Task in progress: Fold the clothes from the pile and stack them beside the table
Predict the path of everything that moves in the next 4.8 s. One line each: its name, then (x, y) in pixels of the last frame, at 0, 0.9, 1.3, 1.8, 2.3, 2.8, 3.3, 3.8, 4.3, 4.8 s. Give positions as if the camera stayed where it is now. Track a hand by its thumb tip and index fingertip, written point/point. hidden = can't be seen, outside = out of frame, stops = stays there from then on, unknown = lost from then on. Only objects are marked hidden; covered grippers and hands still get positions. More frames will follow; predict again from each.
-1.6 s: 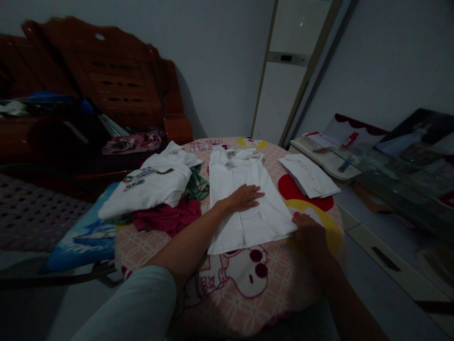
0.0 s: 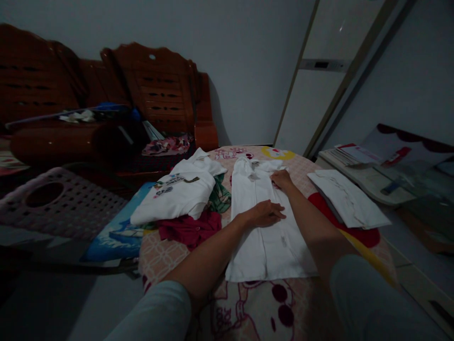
plain white T-shirt: (264, 216) (269, 216) (269, 216) (269, 216) (269, 216) (270, 215) (272, 215) (272, 215) (275, 215) (276, 216)
left hand: (278, 220)/(286, 220) (264, 195)/(269, 194) (254, 184)/(254, 183) (238, 177)/(238, 176) (244, 186)/(249, 182) (247, 183)/(253, 175) (250, 180)/(255, 173) (263, 183)/(266, 183) (267, 182)/(274, 179) (266, 183)/(271, 178)
right hand: (270, 178)/(269, 178) (308, 212)/(307, 215) (295, 255)/(293, 257) (294, 256)/(295, 260) (277, 259)/(264, 250) (265, 258)/(255, 258) (271, 262)/(265, 266) (279, 242)/(281, 239) (287, 251)/(278, 240) (283, 252)/(275, 243)

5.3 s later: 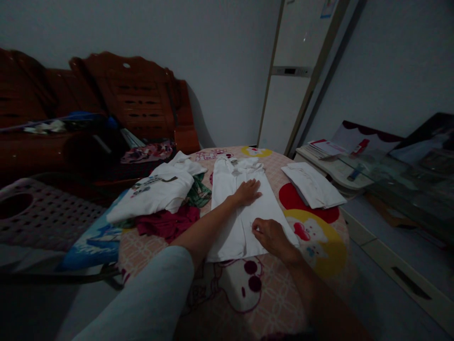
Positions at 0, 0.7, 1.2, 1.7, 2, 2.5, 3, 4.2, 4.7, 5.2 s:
plain white T-shirt: (246, 207) (246, 207) (242, 203) (244, 203) (244, 202) (243, 203) (243, 202) (241, 189) (247, 219) (250, 220)
left hand: (260, 194)/(260, 183) (251, 231)/(256, 216) (251, 231)/(256, 215) (250, 232)/(256, 216) (244, 218)/(247, 214) (236, 266)/(240, 246) (231, 250)/(236, 248) (228, 213)/(236, 211) (243, 206)/(246, 207) (229, 186)/(233, 178)
right hand: (255, 230)/(253, 230) (252, 239)/(250, 242) (245, 254)/(240, 245) (243, 255)/(241, 254) (263, 222)/(261, 224) (274, 253)/(264, 241) (280, 240)/(270, 238) (269, 209)/(264, 210) (269, 227)/(266, 227) (261, 178)/(262, 177)

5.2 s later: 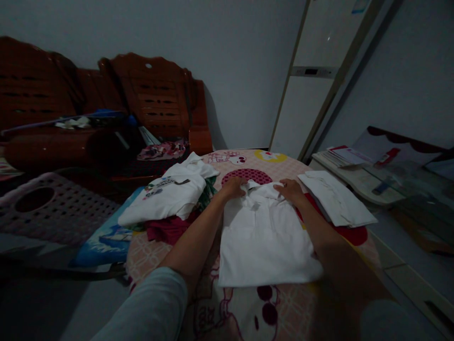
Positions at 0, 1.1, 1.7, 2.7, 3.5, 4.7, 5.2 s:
left hand: (242, 193)/(247, 184) (231, 179)/(230, 182) (227, 196)/(234, 193) (229, 171)/(228, 176) stops
right hand: (277, 187)/(278, 185) (286, 184)/(287, 183) (284, 186)/(285, 183) (275, 187)/(270, 187) (293, 182)/(294, 175) (341, 181)/(339, 173) (284, 175)/(285, 178)

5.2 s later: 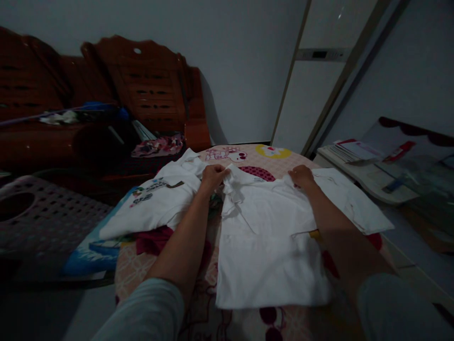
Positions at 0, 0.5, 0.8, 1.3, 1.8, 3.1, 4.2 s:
left hand: (229, 171)/(226, 175) (222, 165)/(220, 169) (225, 162)/(223, 165) (234, 173)/(238, 166) (233, 190)/(241, 191) (220, 175)/(221, 167) (226, 182)/(231, 170)

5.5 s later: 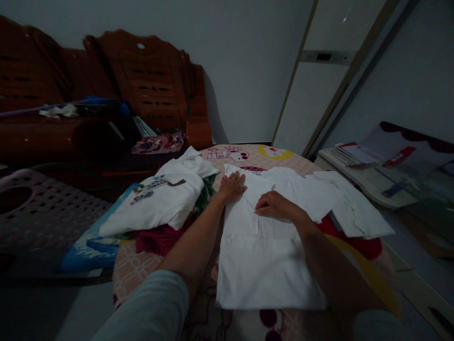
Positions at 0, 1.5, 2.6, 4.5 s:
left hand: (245, 187)/(245, 176) (273, 195)/(273, 181) (252, 191)/(257, 185) (256, 195)/(255, 199)
right hand: (259, 211)/(258, 214) (303, 180)/(300, 171) (287, 189)/(285, 186) (284, 169)/(282, 165)

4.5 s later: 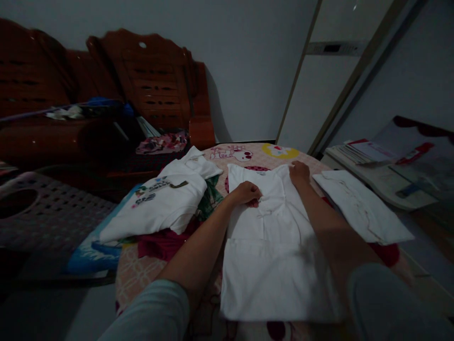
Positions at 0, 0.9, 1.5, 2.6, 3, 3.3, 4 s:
left hand: (261, 197)/(260, 201) (250, 192)/(257, 185) (251, 191)/(256, 182) (260, 198)/(266, 191) (254, 196)/(261, 189) (272, 205)/(276, 207) (282, 219)/(290, 218)
right hand: (290, 169)/(287, 165) (280, 171)/(276, 169) (287, 171)/(284, 163) (288, 177)/(286, 174) (301, 217)/(297, 214) (301, 211)/(298, 209) (302, 211)/(297, 208)

